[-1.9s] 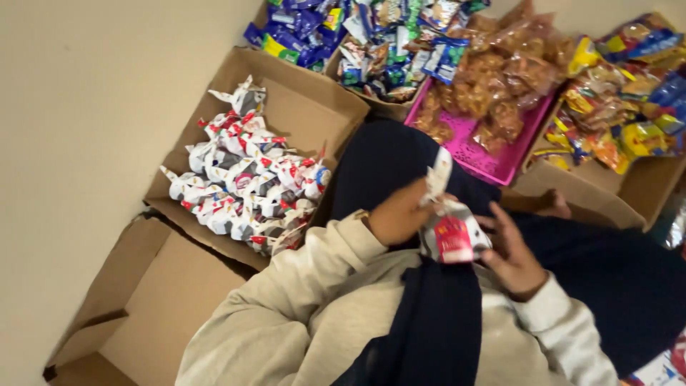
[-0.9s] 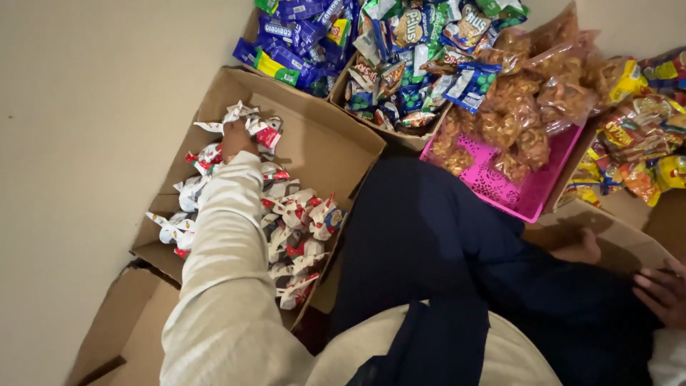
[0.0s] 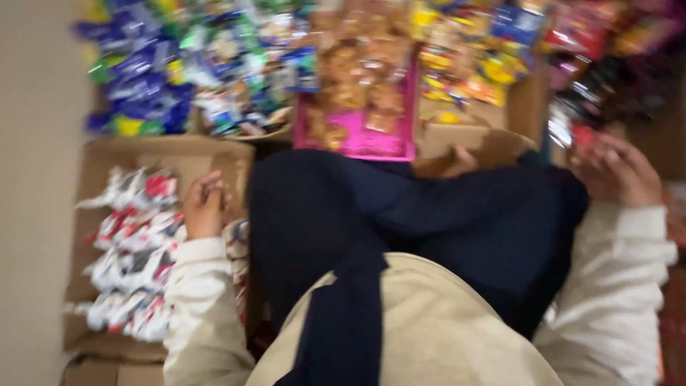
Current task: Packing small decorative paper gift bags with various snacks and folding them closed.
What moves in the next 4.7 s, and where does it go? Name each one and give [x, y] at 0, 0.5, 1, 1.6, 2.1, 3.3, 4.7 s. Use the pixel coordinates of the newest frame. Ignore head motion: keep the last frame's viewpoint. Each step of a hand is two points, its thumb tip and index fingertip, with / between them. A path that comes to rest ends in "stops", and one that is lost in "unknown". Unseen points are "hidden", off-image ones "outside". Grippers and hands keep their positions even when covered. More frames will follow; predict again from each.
empty white penguin gift bag: hidden [614, 325] [614, 325] [587, 320] [660, 258] [429, 188] [439, 225]
left hand: [216, 189]/[216, 176] [262, 173]/[271, 171] [259, 157]/[265, 155] [258, 158]/[264, 155] [275, 163]/[279, 159] [400, 184]/[398, 181] [407, 209]/[426, 203]
right hand: [613, 160]/[605, 142] outside outside [608, 318]/[610, 317] outside [438, 234]/[439, 222] [460, 211]/[462, 207]

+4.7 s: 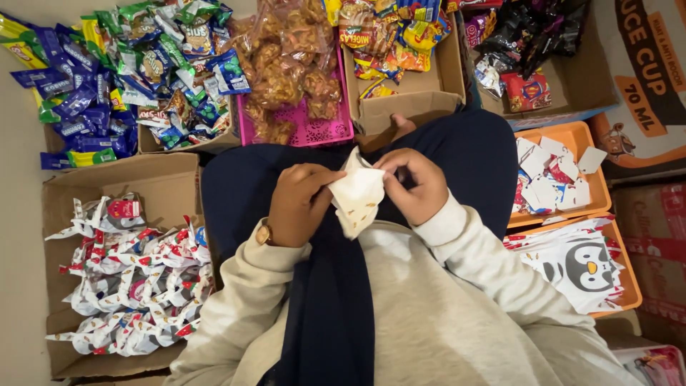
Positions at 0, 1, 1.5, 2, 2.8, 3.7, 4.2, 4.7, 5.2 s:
empty white penguin gift bag: [357, 191] [354, 179] [356, 183] [356, 188] [356, 189] [349, 194] [343, 198] [251, 179] [256, 168]
left hand: [331, 184]/[346, 173] [332, 182]/[316, 160] [337, 186]/[337, 174] [333, 178]/[337, 174] [336, 179]/[349, 176] [331, 179]/[343, 170] [321, 194]/[335, 189] [226, 181]/[233, 164] [234, 172]/[233, 155]
right hand: [383, 176]/[382, 171] [377, 179]/[380, 153] [372, 181]/[367, 173] [365, 184]/[374, 166] [364, 182]/[355, 175] [372, 191]/[351, 186] [359, 232]/[334, 219] [337, 164]/[325, 151] [300, 147]/[296, 135]

